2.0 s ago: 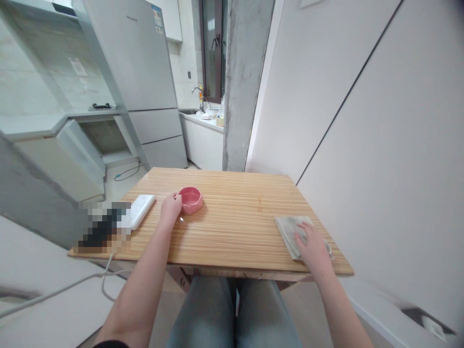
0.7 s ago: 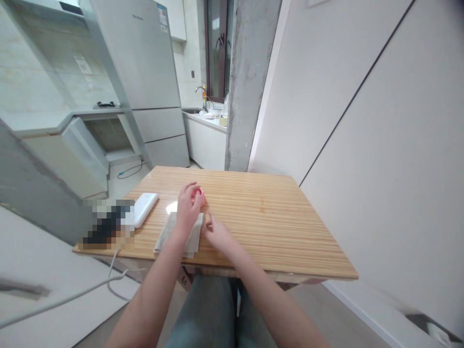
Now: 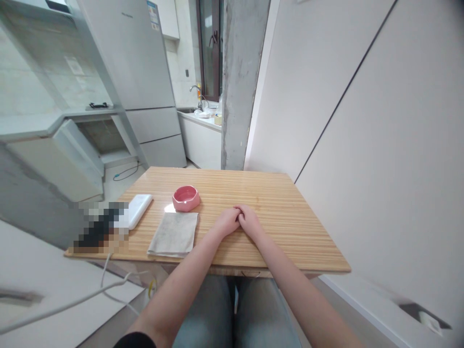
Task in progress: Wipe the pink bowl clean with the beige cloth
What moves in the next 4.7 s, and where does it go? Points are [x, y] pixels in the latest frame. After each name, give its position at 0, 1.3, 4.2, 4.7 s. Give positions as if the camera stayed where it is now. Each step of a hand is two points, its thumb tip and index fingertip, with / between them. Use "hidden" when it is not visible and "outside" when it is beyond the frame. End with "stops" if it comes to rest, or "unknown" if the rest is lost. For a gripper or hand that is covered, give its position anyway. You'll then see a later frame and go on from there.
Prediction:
pink bowl: [186, 199] [235, 199] hidden [224, 194]
beige cloth: [175, 234] [175, 234] [232, 196] [234, 198]
right hand: [241, 216]/[232, 208] [250, 200]/[248, 195] [222, 205]/[221, 206] [231, 208]/[227, 209]

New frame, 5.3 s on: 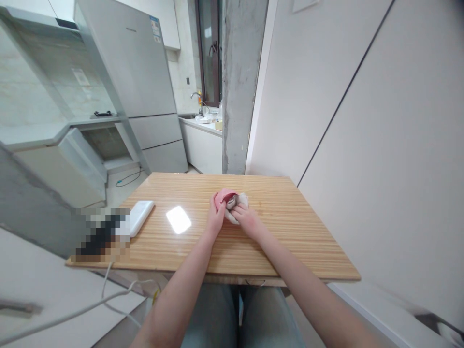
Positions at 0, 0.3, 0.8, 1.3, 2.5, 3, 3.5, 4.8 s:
pink bowl: [223, 199] [228, 199] [228, 199] [225, 201] [230, 203] [237, 202] [237, 200] [234, 202]
beige cloth: [236, 206] [241, 204] [241, 206] [237, 210] [238, 213] [247, 210] [248, 209] [244, 211]
left hand: [224, 202]/[219, 194] [232, 204]/[218, 193] [230, 202]/[217, 193] [225, 201]/[220, 195] [229, 207]/[223, 196] [237, 209]/[227, 196] stops
right hand: [231, 217]/[229, 217] [232, 214]/[230, 215] [236, 214]/[235, 215] [235, 217]/[233, 219] [235, 220]/[233, 221] [241, 218]/[239, 220] [242, 217]/[241, 219] [239, 218]/[237, 219]

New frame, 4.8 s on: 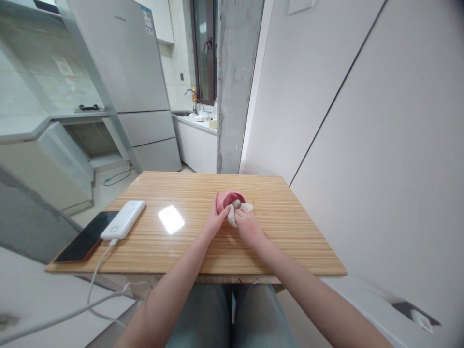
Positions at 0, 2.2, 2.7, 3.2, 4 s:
beige cloth: [238, 211] [238, 199] [242, 196] [235, 200] [240, 198]
left hand: [229, 207]/[217, 194] [219, 198]/[230, 196] unknown
right hand: [232, 218]/[230, 219] [239, 209]/[231, 203] [236, 212]/[231, 202] [233, 216]/[228, 204] [238, 213]/[232, 206]

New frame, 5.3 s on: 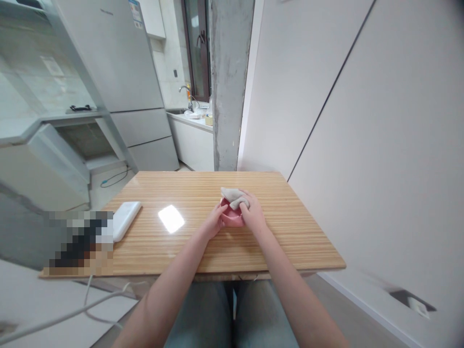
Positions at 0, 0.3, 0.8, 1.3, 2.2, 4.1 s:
pink bowl: [232, 215] [220, 198] [218, 200] [224, 200] [228, 203] [228, 203]
beige cloth: [235, 197] [231, 198] [231, 199] [251, 185] [244, 195] [243, 197]
left hand: [229, 204]/[231, 197] [221, 200]/[220, 192] [220, 200]/[219, 192] [218, 197]/[220, 192] [220, 199]/[221, 194] [222, 199]/[223, 195]
right hand: [241, 206]/[233, 203] [232, 219]/[226, 206] [232, 221]/[225, 203] [252, 187]/[248, 185] [241, 198]/[235, 193] [239, 201]/[240, 190]

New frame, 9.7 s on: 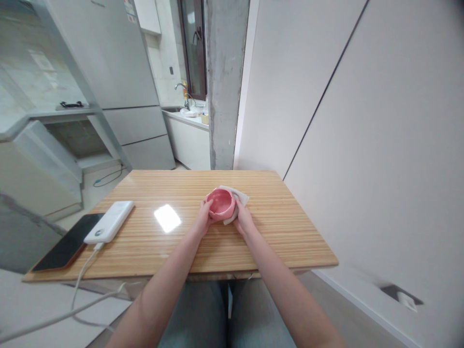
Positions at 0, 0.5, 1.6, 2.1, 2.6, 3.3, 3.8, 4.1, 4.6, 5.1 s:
pink bowl: [220, 204] [221, 205] [219, 203] [204, 194] [235, 195] [274, 196] stops
beige cloth: [239, 201] [238, 201] [237, 203] [223, 212] [215, 213] [221, 214] [222, 214] [222, 213] [221, 213] [280, 223]
left hand: [214, 200]/[213, 197] [209, 198]/[215, 196] [211, 199]/[213, 196] [195, 194]/[199, 188] [221, 199]/[225, 196] [216, 209]/[218, 210] [216, 209]/[218, 212] [217, 208]/[216, 215] [212, 212]/[211, 214] [219, 214]/[218, 218]

